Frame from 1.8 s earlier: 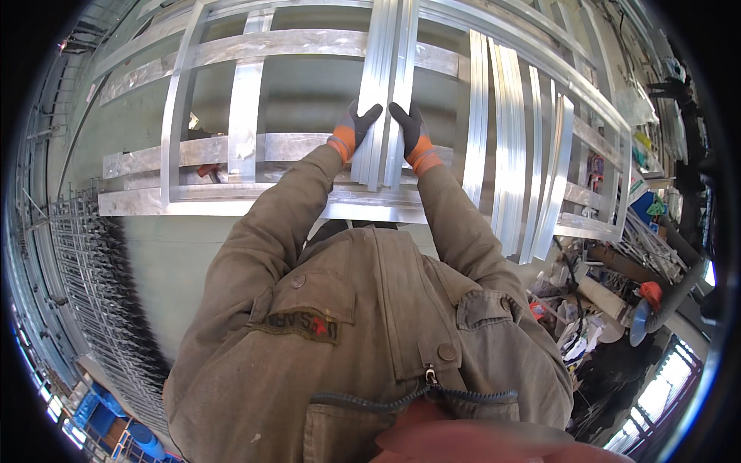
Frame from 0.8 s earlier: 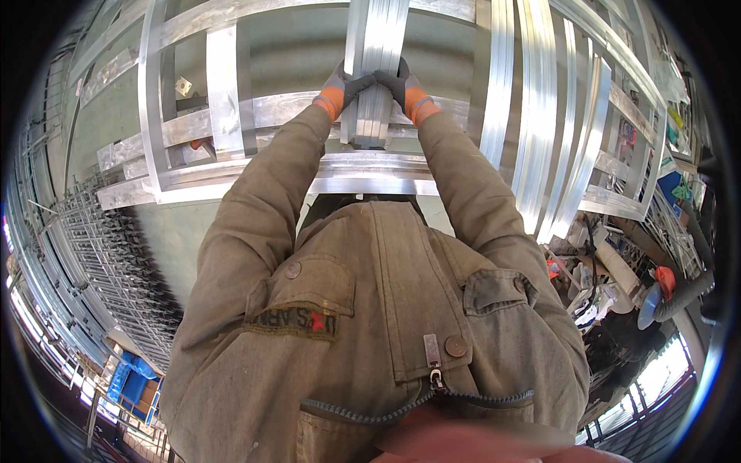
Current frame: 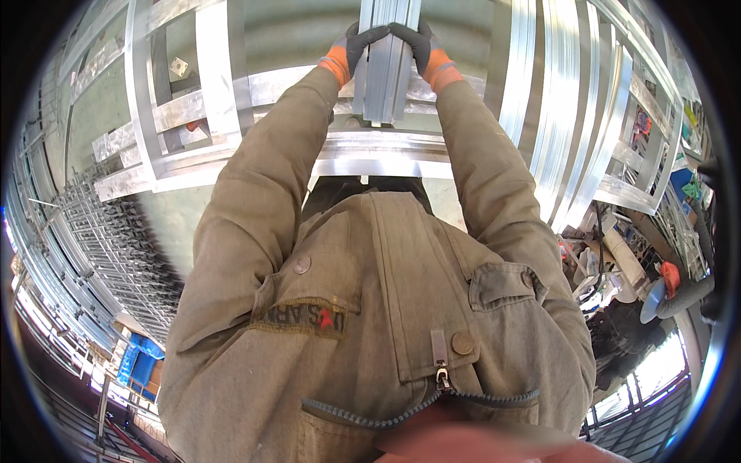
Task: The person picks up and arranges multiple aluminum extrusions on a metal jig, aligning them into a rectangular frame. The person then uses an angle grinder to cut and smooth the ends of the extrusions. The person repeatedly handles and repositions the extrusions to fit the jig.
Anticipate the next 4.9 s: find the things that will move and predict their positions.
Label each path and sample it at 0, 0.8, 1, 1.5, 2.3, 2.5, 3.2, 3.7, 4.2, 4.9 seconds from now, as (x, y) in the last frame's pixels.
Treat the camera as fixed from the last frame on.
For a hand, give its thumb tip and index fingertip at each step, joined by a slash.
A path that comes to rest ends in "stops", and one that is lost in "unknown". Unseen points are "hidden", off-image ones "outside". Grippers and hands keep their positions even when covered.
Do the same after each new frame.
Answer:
bundle of thin aluminum extrusions: (386, 35) (399, 6) (401, 7) (421, 46) (422, 65) (424, 67) (525, 93) (528, 91) (539, 88) (538, 66)
left hand: (386, 29)/(385, 25) (402, 39)/(398, 25) (403, 35)/(403, 22) (423, 111)/(420, 90) (422, 125)/(408, 99) (420, 131)/(413, 101) (480, 141)/(472, 111) (450, 93)/(414, 77) (360, 19)/outside outside
right hand: (393, 25)/(401, 15) (412, 22)/(410, 11) (416, 16)/(408, 9) (439, 93)/(424, 75) (515, 137)/(534, 129) (582, 167)/(593, 170) (570, 117)/(568, 105) (539, 141)/(570, 120) (473, 150)/(519, 131) (467, 160)/(500, 137)

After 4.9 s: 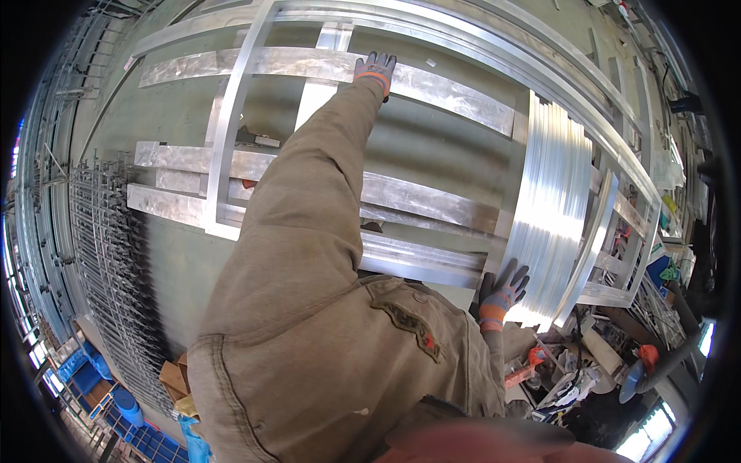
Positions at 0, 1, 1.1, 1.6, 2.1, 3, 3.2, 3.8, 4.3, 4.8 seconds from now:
bundle of thin aluminum extrusions: (551, 206) (552, 203) (552, 203) (550, 211) (548, 217) (551, 250) (548, 252) (559, 251) (559, 243) (557, 225)
long scuffed aluminum beam: (486, 112) (487, 121) (488, 126) (488, 149) (494, 170) (497, 180) (497, 180) (497, 180) (497, 180) (581, 198)
left hand: (384, 95)/(392, 57) (381, 92)/(388, 74) (381, 96)/(387, 78) (373, 125)/(380, 101) (365, 154)/(371, 122) (475, 262)/(469, 228) (504, 283)/(498, 249) (537, 300)/(541, 272) (535, 309)/(536, 282) (530, 304)/(533, 285)
right hand: (489, 275)/(517, 259) (492, 275)/(517, 260) (492, 275)/(517, 260) (490, 273)/(516, 257) (488, 271)/(514, 255) (515, 304)/(536, 291) (540, 338)/(550, 334) (536, 338)/(537, 335) (602, 259)/(604, 253) (612, 210)/(613, 203)

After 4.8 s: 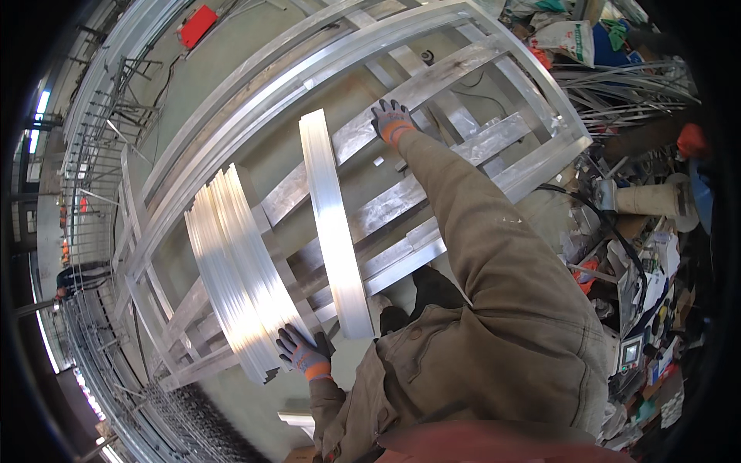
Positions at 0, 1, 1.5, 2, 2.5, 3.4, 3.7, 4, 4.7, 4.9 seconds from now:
bundle of thin aluminum extrusions: (237, 275) (245, 270) (244, 273) (245, 280) (245, 291) (240, 316) (247, 297) (257, 276) (220, 276) (204, 249)
long scuffed aluminum beam: (284, 197) (294, 213) (294, 223) (289, 230) (298, 222) stops
short rectangular aluminum tube: (325, 222) (325, 222) (325, 222) (325, 222) (325, 222) (440, 191) (437, 192) (437, 204) stops
short rectangular aluminum tube: (339, 220) (339, 220) (339, 220) (339, 220) (339, 220) (449, 186) (444, 188) (447, 200) stops
left hand: (320, 335)/(285, 325) (312, 337)/(283, 327) (312, 334)/(282, 324) (317, 332)/(284, 323) (318, 329)/(285, 320) (263, 370)/(239, 368) (237, 347)/(218, 345) (235, 315)/(230, 313) (221, 317)/(226, 304) (202, 287)/(207, 275)
right hand: (374, 122)/(374, 110) (386, 130)/(390, 122) (393, 138)/(398, 128) (400, 141)/(403, 127) (370, 243)/(366, 229) (451, 210)/(467, 197) (440, 215)/(458, 197) (334, 259)/(344, 233) (265, 278)/(272, 263) (241, 246)/(252, 233)

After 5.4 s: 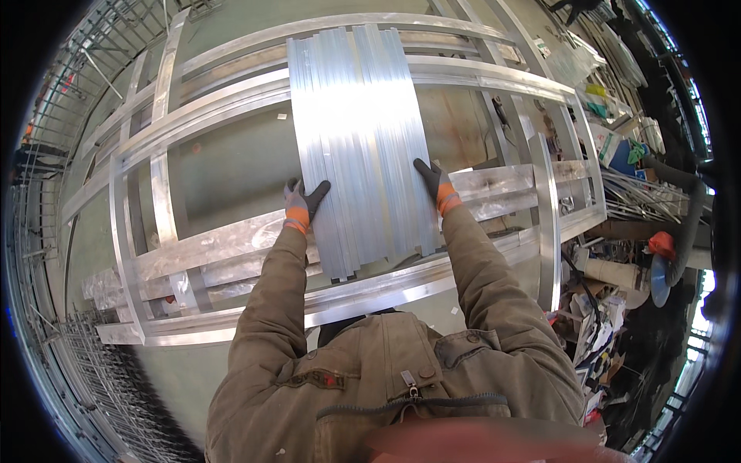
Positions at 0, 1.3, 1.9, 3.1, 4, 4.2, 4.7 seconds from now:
short rectangular aluminum tube: (545, 218) (545, 218) (544, 222) (598, 200) (618, 212) stops
short rectangular aluminum tube: (555, 218) (555, 218) (552, 226) (602, 203) (642, 232) (642, 230) (637, 226)
left hand: (327, 185)/(311, 178) (548, 260)/(523, 237) (539, 238)/(532, 222) (599, 209)/(594, 190) (619, 204)/(618, 206) stops
right hand: (417, 161)/(416, 159) (520, 342)/(524, 339) (507, 342)/(506, 342) (576, 306)/(575, 305) (632, 252)/(623, 240) (625, 258)/(623, 244) (624, 253)/(618, 241)

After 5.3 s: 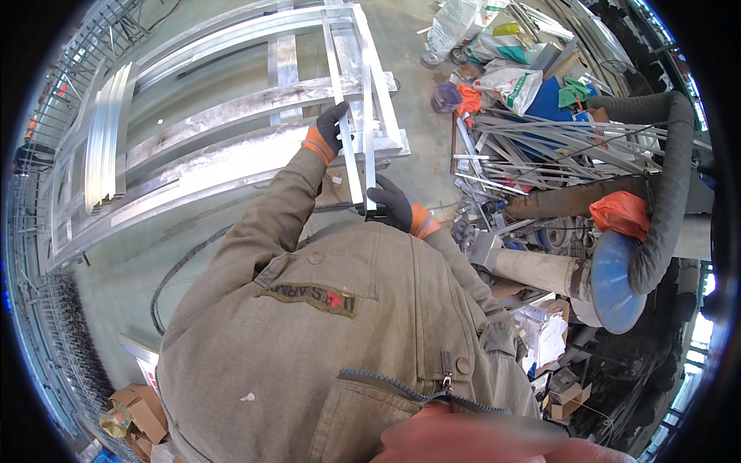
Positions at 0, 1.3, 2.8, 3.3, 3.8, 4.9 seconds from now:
short rectangular aluminum tube: (340, 106) (326, 115) (334, 135) (333, 128) stops
short rectangular aluminum tube: (368, 113) (368, 119) (340, 133) (339, 127) (339, 125) (343, 122)
left hand: (343, 104)/(347, 108) (311, 92)/(337, 106) (347, 178)/(357, 180) (342, 167)/(358, 174) (342, 164)/(357, 172) (336, 149)/(355, 153)
right hand: (372, 192)/(367, 177) (383, 182)/(371, 171) (360, 198)/(352, 186) (359, 192)/(356, 179) (352, 212)/(354, 182) (345, 202)/(353, 171)

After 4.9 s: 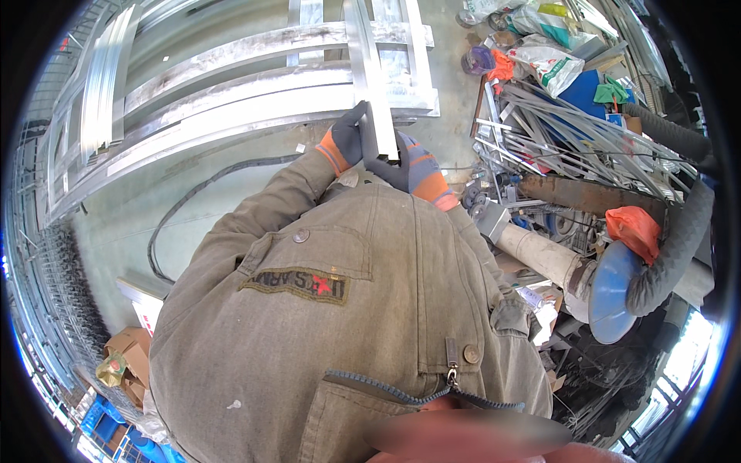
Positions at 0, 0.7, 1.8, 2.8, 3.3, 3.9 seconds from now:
short rectangular aluminum tube: (361, 75) (387, 77) (382, 69) (398, 63) (394, 58) (382, 59)
short rectangular aluminum tube: (376, 75) (398, 77) (392, 69) (410, 65) (405, 59) (411, 63)
left hand: (362, 102)/(383, 109) (403, 114)/(412, 122) (391, 113)/(388, 91) (404, 111)/(415, 100) (405, 119)/(402, 95) (390, 111)/(403, 102)
right hand: (368, 166)/(380, 131) (422, 161)/(392, 157) (389, 148)/(382, 131) (418, 146)/(394, 144) (412, 143)/(390, 136) (424, 142)/(405, 121)

